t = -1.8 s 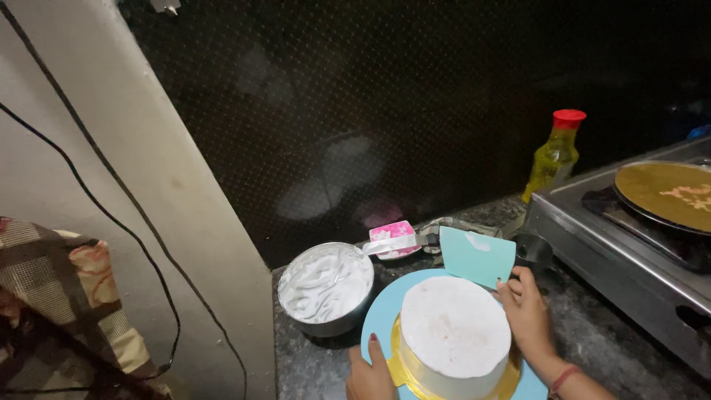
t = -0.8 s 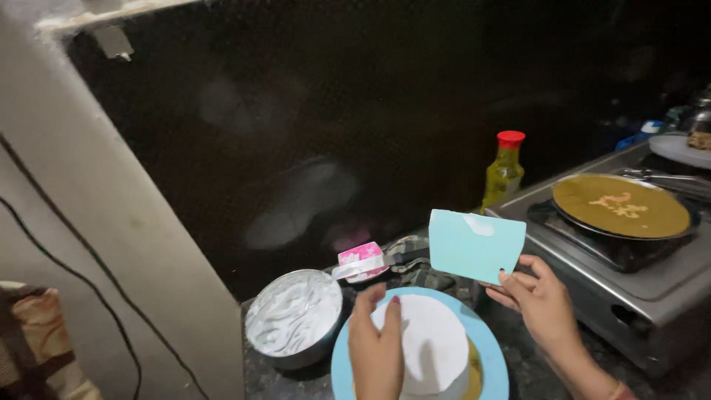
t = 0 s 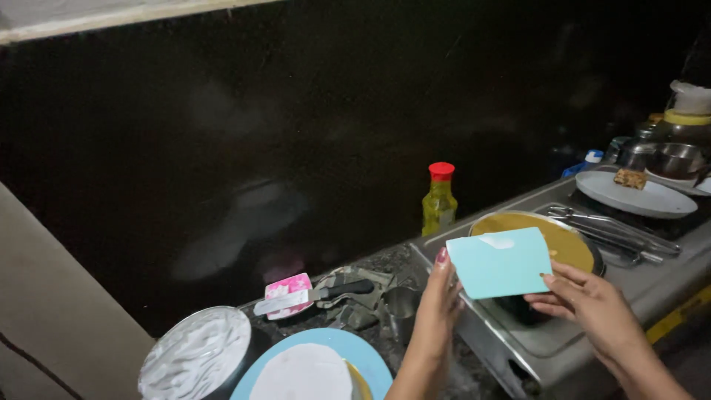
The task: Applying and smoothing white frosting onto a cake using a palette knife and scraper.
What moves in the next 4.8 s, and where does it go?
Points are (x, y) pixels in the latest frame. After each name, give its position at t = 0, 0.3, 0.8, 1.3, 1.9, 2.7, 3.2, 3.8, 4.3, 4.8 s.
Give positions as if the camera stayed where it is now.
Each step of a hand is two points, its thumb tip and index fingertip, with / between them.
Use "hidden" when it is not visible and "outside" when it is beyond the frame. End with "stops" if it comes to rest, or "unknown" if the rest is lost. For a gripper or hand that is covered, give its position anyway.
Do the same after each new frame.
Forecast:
light blue plastic scraper: (500, 263) (534, 258) (526, 260) (503, 238) (503, 238) (503, 238) (503, 238) (503, 238) hidden hidden
white frosted cake on gold board: (306, 378) (306, 378) (306, 378) (306, 378) (306, 378) (306, 378) (331, 391) (358, 382) (360, 373) outside
left hand: (437, 258)/(450, 253) (484, 244)/(482, 243) (491, 238)/(484, 240) (308, 324)/(330, 295) outside/(215, 384) outside/(229, 395) outside/(266, 399) (290, 398)/(304, 395) outside/(282, 398) outside
right hand: (550, 274)/(545, 265) (580, 270)/(587, 260) (569, 265)/(573, 257) (458, 284)/(445, 263) (384, 350)/(375, 323) (397, 343)/(387, 324) (399, 343)/(391, 341) (415, 361)/(396, 353) (425, 353)/(417, 347) (362, 347)/(351, 343)

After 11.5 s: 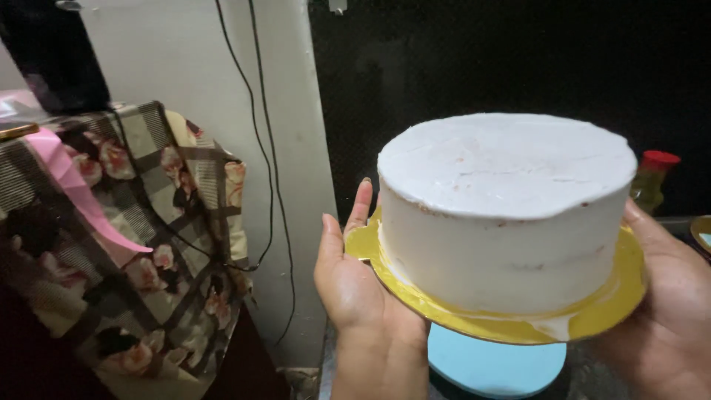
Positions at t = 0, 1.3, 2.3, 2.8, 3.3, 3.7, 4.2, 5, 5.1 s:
white frosted cake on gold board: (503, 220) (505, 340) (505, 350) (510, 338) (507, 329) stops
left hand: (321, 217)/(369, 179) (399, 333)/(436, 319) (391, 311)/(435, 337) (404, 316)/(416, 324) (411, 331)/(407, 320) (423, 334)/(403, 318) (425, 332)/(404, 311) (435, 341)/(414, 318) (434, 340)/(414, 318)
right hand: (627, 208)/(586, 191) (605, 330)/(539, 342) (605, 326)/(563, 334) (605, 319)/(569, 323) (604, 313)/(577, 313) (602, 303)/(573, 312) (598, 301)/(571, 310) (611, 319)/(582, 309) (615, 320)/(585, 308)

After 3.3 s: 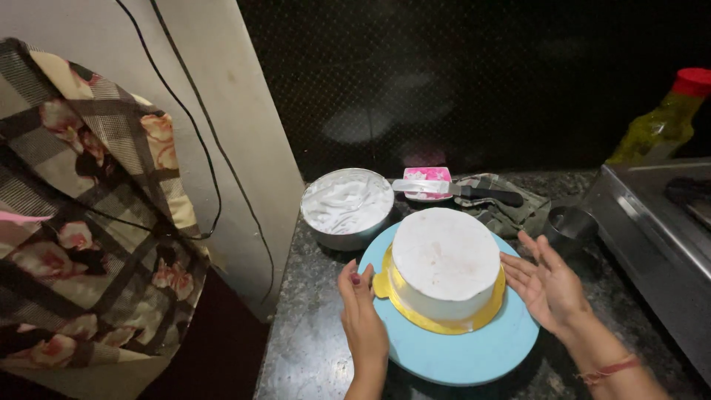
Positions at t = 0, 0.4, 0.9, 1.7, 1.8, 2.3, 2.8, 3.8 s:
left hand: (353, 275)/(353, 261) (363, 277)/(349, 261) (364, 276)/(348, 254) (375, 283)/(359, 259) (375, 282)/(359, 259) (382, 282)/(362, 263) (372, 280)/(355, 263) (369, 279)/(354, 264)
right hand: (542, 237)/(520, 237) (541, 228)/(516, 236) (538, 227)/(514, 235) (548, 243)/(524, 234) (551, 244)/(527, 233) (544, 251)/(518, 242) stops

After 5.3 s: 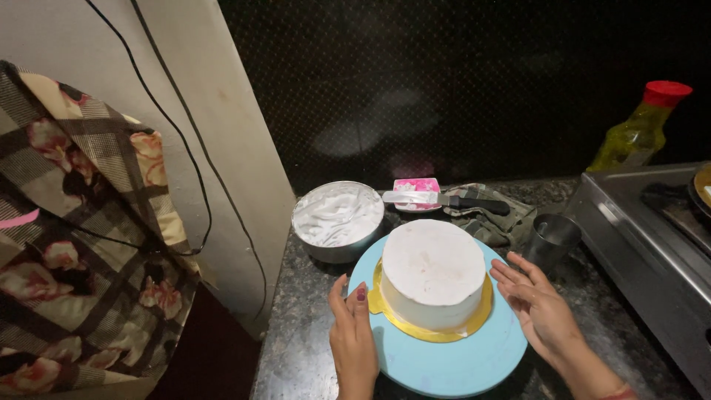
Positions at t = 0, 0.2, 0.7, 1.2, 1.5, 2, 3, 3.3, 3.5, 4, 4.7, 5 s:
black-handled palette knife: (444, 200) (444, 200) (444, 200) (444, 200) (446, 202) (452, 205) (707, 128) outside outside outside outside outside
left hand: (358, 290)/(344, 279) (359, 290)/(345, 279) (324, 265)/(329, 254) (422, 176)/(428, 187) (426, 174)/(433, 182) (408, 183)/(418, 187) (557, 166)/(551, 157) (674, 181)/(660, 179) outside/(709, 191) outside outside outside/(676, 179)
right hand: (511, 284)/(511, 257) (511, 282)/(512, 258) (536, 262)/(530, 240) (507, 190)/(502, 180) (480, 206)/(473, 196) (468, 209)/(463, 202) (690, 187)/(685, 159) outside outside outside outside outside

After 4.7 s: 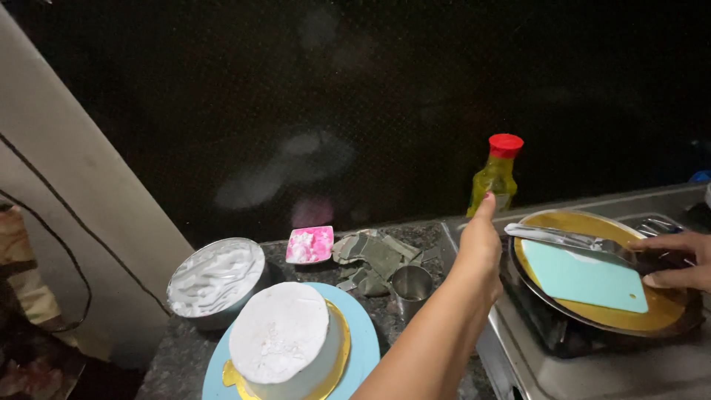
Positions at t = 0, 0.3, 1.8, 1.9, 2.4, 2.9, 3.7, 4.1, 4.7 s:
black-handled palette knife: (594, 246) (502, 231) (502, 231) (502, 231) (502, 231) (502, 231) (502, 231) (502, 231) hidden
steel cup: (411, 292) (411, 292) (393, 245) (398, 220) (421, 218) (424, 215) (407, 208) stops
green checked cloth: (374, 260) (374, 260) (374, 260) (374, 260) (374, 260) (374, 260) (372, 229) (312, 219) (192, 250)
left hand: (490, 195)/(492, 214) (457, 191)/(463, 207) (309, 217)/(337, 225) (308, 217)/(337, 225) (299, 217)/(329, 227) (302, 218)/(333, 227) (288, 227)/(319, 233) (342, 209)/(349, 203) (236, 235)/(240, 222)
right hand: (640, 281)/(633, 250) (635, 246)/(634, 219) (398, 257)/(395, 215) (402, 238)/(401, 198) (424, 211)/(430, 192) (428, 210)/(438, 194) (395, 224)/(394, 211) (371, 219)/(362, 202) (371, 265)/(364, 262)

